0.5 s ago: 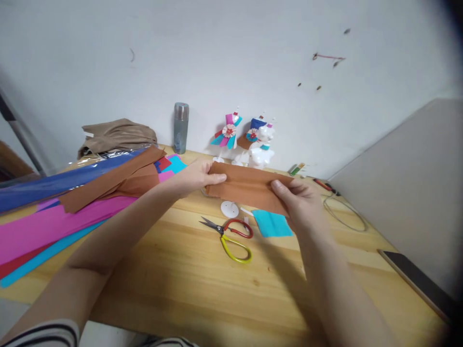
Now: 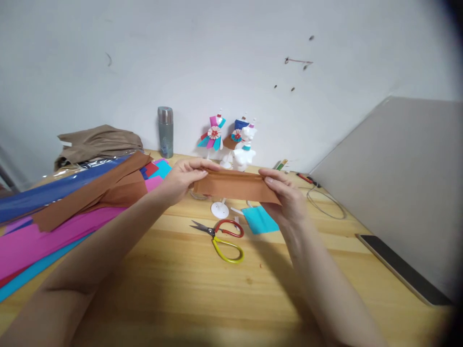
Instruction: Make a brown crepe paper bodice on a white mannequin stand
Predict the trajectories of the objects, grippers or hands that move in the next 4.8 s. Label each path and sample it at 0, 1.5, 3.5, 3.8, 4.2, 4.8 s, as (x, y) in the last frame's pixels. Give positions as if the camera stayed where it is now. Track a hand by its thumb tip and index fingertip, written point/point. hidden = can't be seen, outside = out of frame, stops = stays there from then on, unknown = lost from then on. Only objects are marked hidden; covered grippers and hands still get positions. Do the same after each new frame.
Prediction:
short brown crepe paper strip: (236, 186) (230, 196) (147, 146) (121, 135) (116, 138) (156, 158)
mannequin with blue bodice and brown skirt: (236, 136) (236, 136) (232, 202) (181, 182) (179, 178) (159, 183)
left hand: (211, 173)/(218, 169) (206, 181)/(201, 184) (110, 133)/(117, 138) (68, 130)/(81, 133) (77, 135)/(78, 138) (133, 165)/(126, 168)
right hand: (261, 179)/(262, 173) (258, 185)/(257, 195) (248, 140)/(251, 138) (173, 143)/(180, 144) (177, 142)/(176, 138) (195, 171)/(191, 143)

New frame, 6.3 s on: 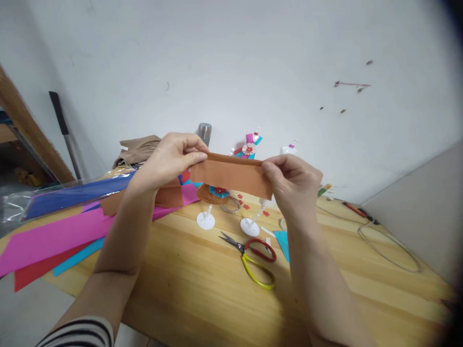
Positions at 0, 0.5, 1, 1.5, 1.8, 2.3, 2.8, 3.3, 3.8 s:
short brown crepe paper strip: (231, 175) (229, 166) (229, 171) (227, 172) (226, 172) (225, 168) (227, 164) (221, 155) (184, 151)
left hand: (204, 156)/(205, 159) (202, 155)/(202, 158) (196, 160)/(197, 167) (199, 161)/(199, 168) (198, 160)/(199, 168) (198, 156)/(200, 162) (198, 152)/(202, 157) (184, 141)/(184, 146) (164, 130)/(164, 131)
right hand: (263, 162)/(262, 170) (258, 166)/(257, 166) (257, 175)/(255, 174) (253, 179)/(254, 180) (253, 176)/(254, 176) (253, 173)/(252, 174) (260, 171)/(257, 169) (257, 172)/(255, 174) (205, 214)/(208, 212)

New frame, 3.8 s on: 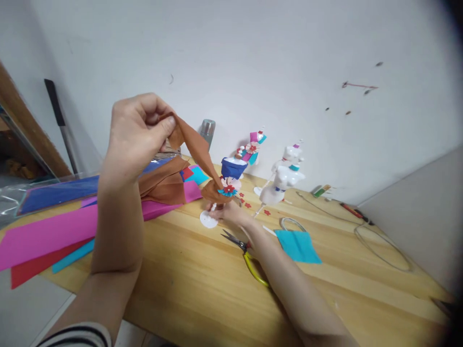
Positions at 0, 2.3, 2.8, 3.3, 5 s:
short brown crepe paper strip: (194, 147) (201, 173) (203, 189) (228, 192) (237, 176)
white mannequin with teal collar: (277, 189) (277, 189) (252, 191) (230, 193) (230, 193)
mannequin with blue bodice and brown skirt: (229, 185) (276, 155) stops
left hand: (173, 123)/(174, 124) (198, 156)/(198, 158) (209, 164)/(206, 166) (217, 167)/(214, 169) (220, 165)/(213, 164)
right hand: (208, 211)/(212, 209) (260, 213)/(259, 205) unknown

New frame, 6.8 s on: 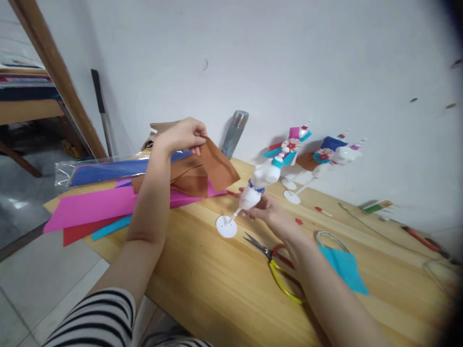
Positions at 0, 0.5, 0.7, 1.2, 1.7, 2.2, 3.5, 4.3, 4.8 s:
short brown crepe paper strip: (216, 164) (226, 175) (235, 179) stops
white mannequin with teal collar: (253, 192) (256, 194) (253, 197) (268, 189) (268, 192) (263, 190) (261, 190) (264, 192) (264, 192)
long folded brown crepe paper sheets: (177, 176) (177, 176) (177, 176) (165, 172) (163, 174) (163, 169) (167, 171) (163, 169) (163, 172)
left hand: (203, 142)/(206, 143) (230, 167)/(226, 165) unknown
right hand: (243, 210)/(242, 198) (220, 234)/(221, 235) (230, 234)/(228, 232) (236, 225)/(234, 226) stops

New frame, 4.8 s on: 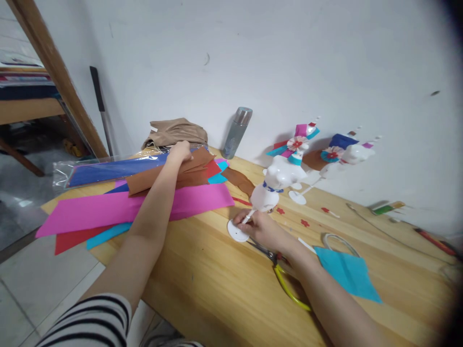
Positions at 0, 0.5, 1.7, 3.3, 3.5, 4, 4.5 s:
short brown crepe paper strip: (239, 181) (239, 181) (239, 181) hidden (259, 155) hidden (311, 295)
white mannequin with teal collar: (268, 194) (271, 194) (277, 187) (273, 185) (274, 184) (296, 188) (296, 188)
long folded brown crepe paper sheets: (163, 173) (163, 175) (181, 176) stops
right hand: (239, 226)/(235, 228) (239, 226)/(236, 227) (243, 221)/(242, 223) (242, 220)/(240, 219) (244, 221)/(242, 217) (351, 211)/(382, 154) (301, 193)/(301, 168)

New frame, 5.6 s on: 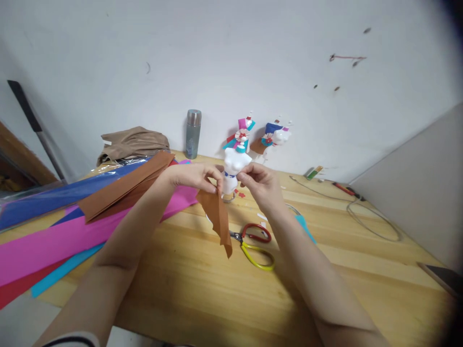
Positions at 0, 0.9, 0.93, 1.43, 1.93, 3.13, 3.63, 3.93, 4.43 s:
short brown crepe paper strip: (217, 214) (204, 200) (204, 200) (224, 208) (230, 211) (226, 189) (232, 184) stops
small metal pin: (237, 174) (247, 183) (249, 186) (204, 229) stops
left hand: (215, 196)/(219, 198) (205, 182)/(208, 180) (204, 181)/(208, 179) (220, 188)/(220, 185) (225, 193)/(226, 192) (213, 169)/(218, 174) (217, 168)/(218, 167) (217, 165)/(219, 162) (213, 160)/(221, 153)
right hand: (235, 173)/(240, 178) (244, 187)/(254, 190) (245, 189)/(256, 193) (244, 183)/(246, 187) (232, 186)/(240, 190) (252, 185)/(254, 190) (261, 166)/(268, 184) (259, 168)/(266, 182) (258, 169)/(263, 176)

